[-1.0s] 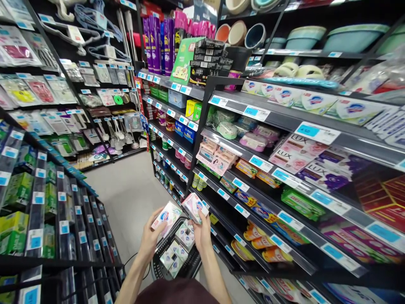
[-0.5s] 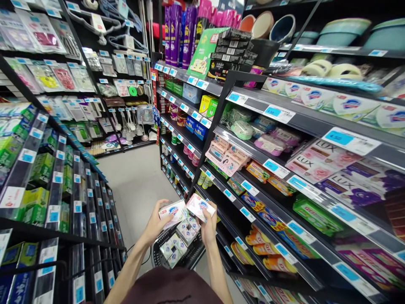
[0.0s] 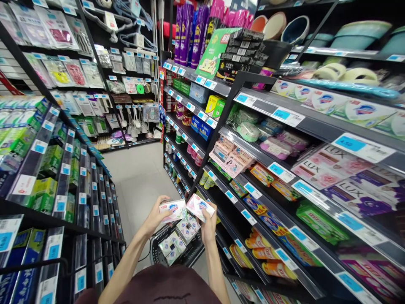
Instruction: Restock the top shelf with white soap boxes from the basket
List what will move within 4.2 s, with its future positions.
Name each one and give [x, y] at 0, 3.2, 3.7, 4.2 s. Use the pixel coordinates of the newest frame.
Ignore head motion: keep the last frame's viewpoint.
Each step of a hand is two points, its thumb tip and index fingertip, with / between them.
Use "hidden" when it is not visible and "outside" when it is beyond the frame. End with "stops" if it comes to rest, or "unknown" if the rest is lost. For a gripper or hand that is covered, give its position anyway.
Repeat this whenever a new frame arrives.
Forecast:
white and pink soap box: [200, 208] [317, 95] [315, 93] hidden
right hand: [203, 208]/[207, 204] [321, 100]/[328, 94] [322, 97]/[331, 88] [268, 98]/[269, 89]

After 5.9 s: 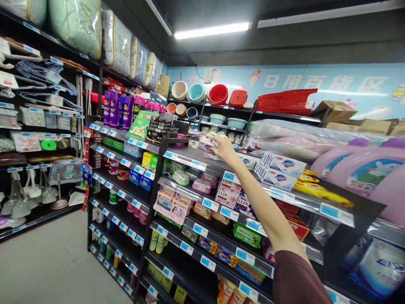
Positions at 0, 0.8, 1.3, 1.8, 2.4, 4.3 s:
white and pink soap box: [208, 142] [211, 154] hidden hidden hidden hidden
right hand: [208, 150]/[209, 143] [214, 154]/[215, 149] [174, 267]/[161, 274] outside outside outside

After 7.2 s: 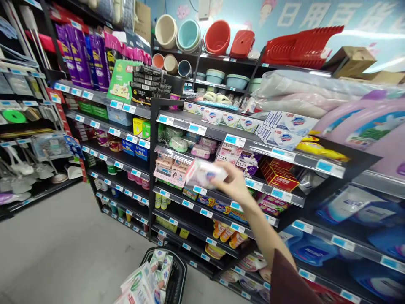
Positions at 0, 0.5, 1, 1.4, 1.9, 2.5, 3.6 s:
white and pink soap box: [206, 174] [211, 117] [209, 120] [206, 125] hidden hidden hidden
white and pink soap box: hidden hidden outside [153, 259] [207, 109] [208, 117] [207, 119]
white and pink soap box: hidden hidden outside [135, 260] [154, 276] [153, 272] [161, 242]
right hand: [207, 182]/[210, 168] [213, 121]/[219, 113] [184, 128]/[186, 127] [155, 272]/[151, 247] [210, 115]/[213, 109] [212, 116]/[214, 111] [176, 247]/[160, 234]

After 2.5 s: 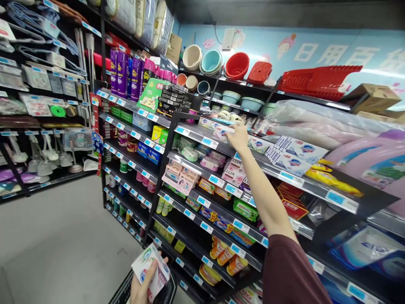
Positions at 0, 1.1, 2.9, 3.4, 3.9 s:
white and pink soap box: [151, 270] [166, 238] hidden hidden hidden
left hand: [155, 261]/[152, 253] [168, 243]/[147, 214] outside outside outside
right hand: [226, 132]/[228, 128] [180, 245]/[167, 230] [183, 212]/[176, 200] outside outside/[152, 303]

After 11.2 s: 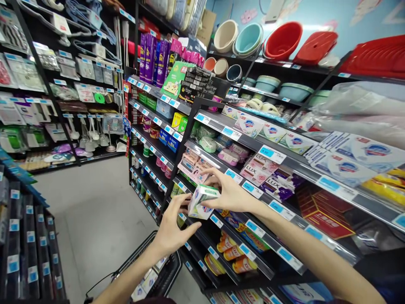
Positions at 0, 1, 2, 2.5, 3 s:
white and green soap box: [203, 202] [274, 132] hidden hidden hidden
left hand: [198, 218]/[194, 195] [202, 263]/[203, 265] [183, 283]/[186, 282] [142, 303]/[143, 298] [143, 280]/[140, 271]
right hand: [203, 205]/[199, 177] [273, 132]/[273, 126] [179, 223]/[169, 220] [155, 282]/[154, 280] [151, 278]/[160, 283]

